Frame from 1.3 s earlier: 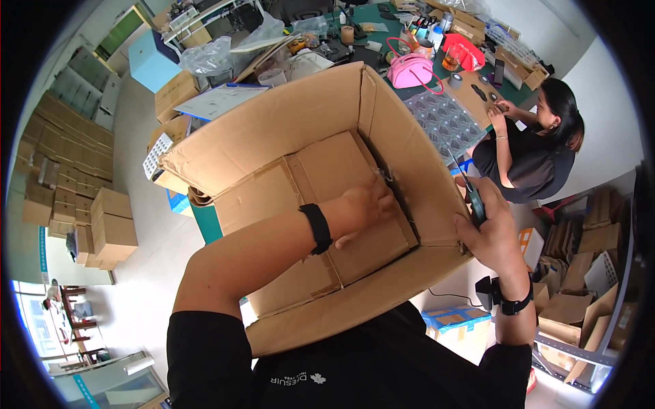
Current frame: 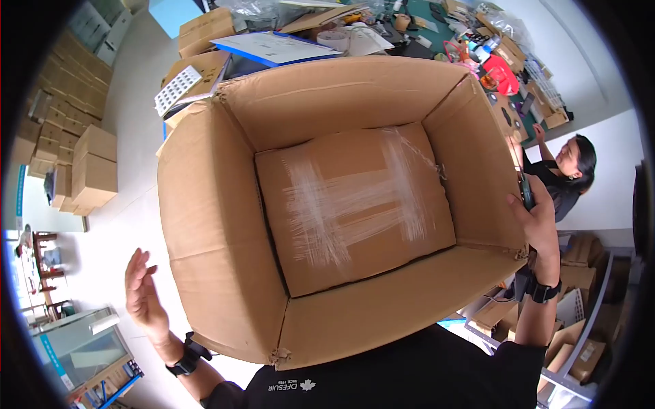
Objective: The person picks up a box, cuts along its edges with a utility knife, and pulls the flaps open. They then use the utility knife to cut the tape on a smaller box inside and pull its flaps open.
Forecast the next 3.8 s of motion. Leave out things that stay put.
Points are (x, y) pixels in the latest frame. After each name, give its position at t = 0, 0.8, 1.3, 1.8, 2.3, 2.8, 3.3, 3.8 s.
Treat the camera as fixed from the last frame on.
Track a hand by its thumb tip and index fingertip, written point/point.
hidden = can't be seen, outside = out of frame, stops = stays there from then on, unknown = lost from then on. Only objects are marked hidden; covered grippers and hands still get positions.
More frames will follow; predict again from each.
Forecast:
large open cardboard box: (343, 210) (416, 195) (388, 208) (390, 209) (426, 190) (389, 186) (375, 196) (369, 237)
dark green-handled knife: (524, 184) (509, 186) (505, 188) (505, 183) (514, 179) (514, 179) (513, 175) (514, 218)
left hand: (150, 281)/(143, 265) (356, 103)/(381, 91) (331, 204)/(367, 181) (336, 196)/(363, 140) (371, 17)/outside (277, 75)/(278, 36) (325, 372)/(316, 320) (243, 323)/(246, 317)
right hand: (515, 198)/(516, 177) (498, 204)/(498, 176) (495, 205)/(495, 181) (494, 203)/(495, 178) (498, 197)/(497, 172) (500, 199)/(498, 172) (503, 194)/(496, 163) (495, 234)/(486, 197)

